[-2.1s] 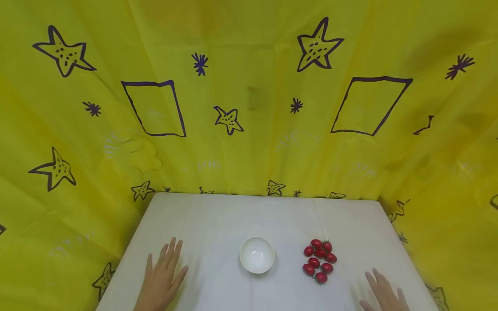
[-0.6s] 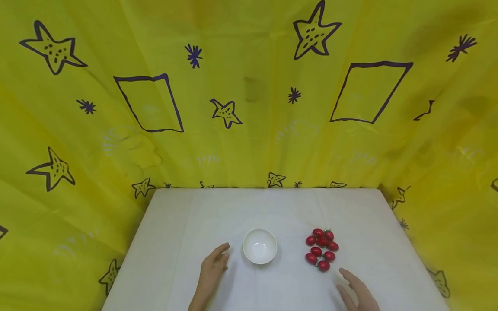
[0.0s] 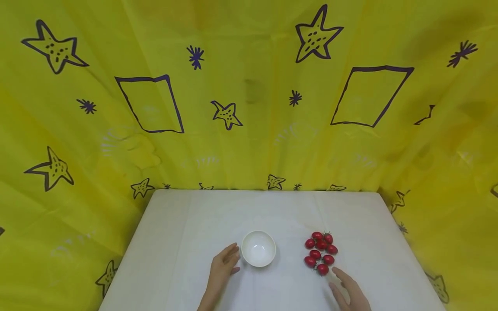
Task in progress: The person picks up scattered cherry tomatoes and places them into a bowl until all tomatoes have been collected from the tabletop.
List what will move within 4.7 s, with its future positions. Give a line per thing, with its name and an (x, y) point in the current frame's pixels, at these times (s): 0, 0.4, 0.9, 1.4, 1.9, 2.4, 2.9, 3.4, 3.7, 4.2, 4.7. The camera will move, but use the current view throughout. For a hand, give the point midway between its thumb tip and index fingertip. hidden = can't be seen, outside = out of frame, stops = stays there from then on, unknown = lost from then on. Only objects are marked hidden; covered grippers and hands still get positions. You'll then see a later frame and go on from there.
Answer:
red cherry tomato: (323, 270) (323, 270) (323, 270) (323, 270) (323, 270) (321, 270) (321, 270) (321, 271) (321, 271) (315, 266) (305, 260)
right hand: (333, 276) (332, 277) (332, 279) (330, 278) (328, 279) (325, 272) (326, 273) (325, 273) (324, 273) (317, 268) (309, 262)

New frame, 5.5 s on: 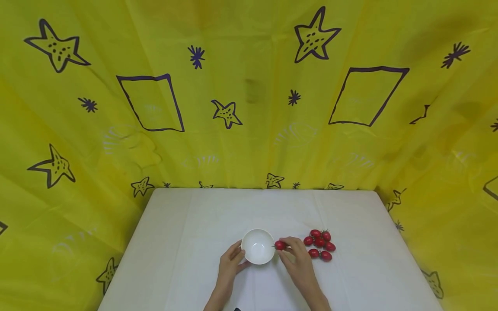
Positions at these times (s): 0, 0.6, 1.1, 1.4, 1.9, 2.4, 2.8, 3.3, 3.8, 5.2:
red cherry tomato: (279, 245) (264, 242) (254, 245) stops
right hand: (282, 248) (265, 244) (255, 247) (252, 249) (252, 250) (254, 248) (258, 245) (270, 243) (283, 247) (303, 261)

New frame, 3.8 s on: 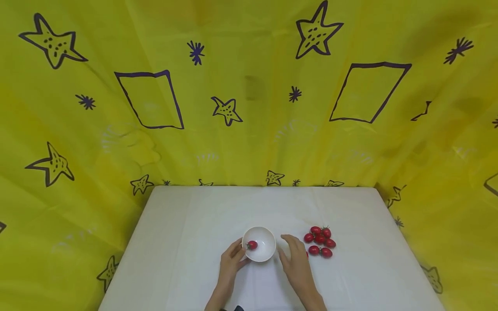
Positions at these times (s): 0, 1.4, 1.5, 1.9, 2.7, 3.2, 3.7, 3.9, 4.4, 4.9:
red cherry tomato: hidden (302, 258) (302, 258) (295, 253) (277, 242) (268, 244) (263, 244) (261, 244) (257, 245) (256, 246)
right hand: (284, 244) (303, 258) (303, 258) (295, 254) (278, 244) (268, 246) (263, 246) (263, 245) (261, 247) (260, 250)

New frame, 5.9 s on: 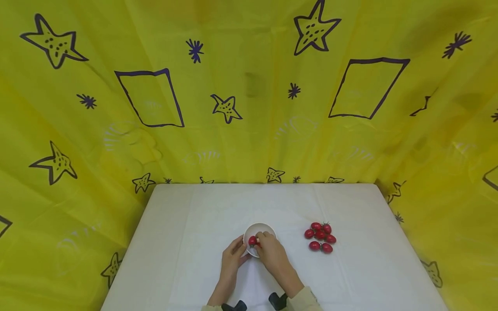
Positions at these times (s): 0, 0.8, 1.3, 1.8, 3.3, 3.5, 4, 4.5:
red cherry tomato: (314, 245) (314, 245) (314, 245) hidden (308, 245) (306, 245) (298, 244) (288, 240)
right hand: (260, 245) (272, 238) (292, 239) (312, 245) (311, 246) (308, 246) (300, 245) (289, 241)

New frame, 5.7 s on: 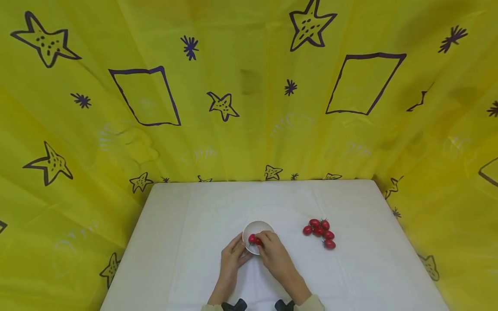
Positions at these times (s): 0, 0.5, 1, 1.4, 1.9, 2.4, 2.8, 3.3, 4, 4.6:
right hand: (260, 243) (258, 246) (256, 247) (257, 247) (268, 240) (283, 235) (301, 234) (327, 241) (331, 248) (326, 246)

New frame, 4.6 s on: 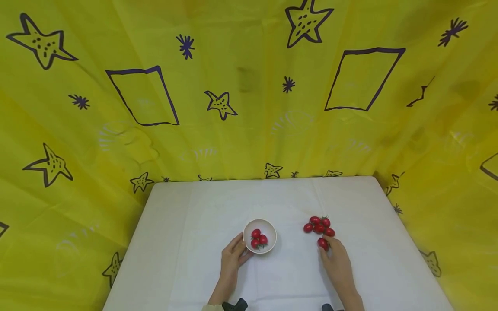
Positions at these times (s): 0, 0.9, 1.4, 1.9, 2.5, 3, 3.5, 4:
red cherry tomato: (323, 244) (299, 241) (285, 233) (273, 231) (263, 234) (261, 233) (263, 231) (265, 230)
right hand: (327, 244) (302, 243) (287, 234) (274, 233) (263, 235) (262, 235) (263, 235) (270, 230)

